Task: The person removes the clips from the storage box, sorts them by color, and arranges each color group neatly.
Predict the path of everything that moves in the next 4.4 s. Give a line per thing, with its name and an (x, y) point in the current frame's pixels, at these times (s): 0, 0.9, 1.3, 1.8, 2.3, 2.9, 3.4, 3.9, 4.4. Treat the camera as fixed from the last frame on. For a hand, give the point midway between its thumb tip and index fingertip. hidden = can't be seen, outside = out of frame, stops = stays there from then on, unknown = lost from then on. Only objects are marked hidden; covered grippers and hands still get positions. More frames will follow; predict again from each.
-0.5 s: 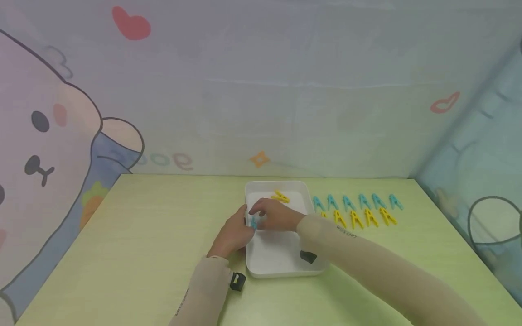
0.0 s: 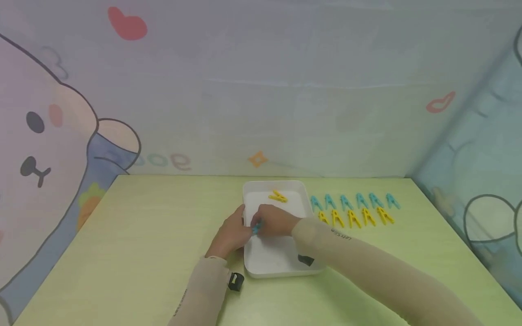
blue plastic clip: (256, 229) (270, 201) (300, 189) (338, 183) (374, 184) (399, 202) (398, 215) stops
right hand: (254, 225) (269, 202) (296, 189) (332, 182) (364, 183) (388, 202) (388, 211) (393, 196) (358, 172)

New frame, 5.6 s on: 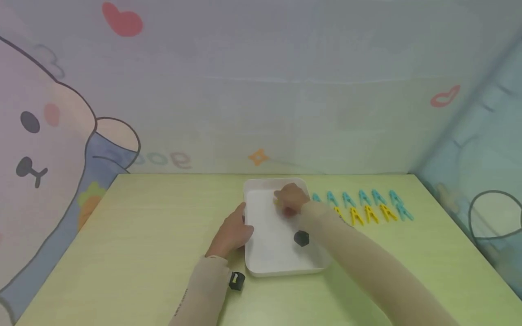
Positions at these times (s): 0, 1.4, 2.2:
yellow plastic clip: hidden (292, 192) (325, 195)
right hand: (276, 196) (289, 188) (318, 188)

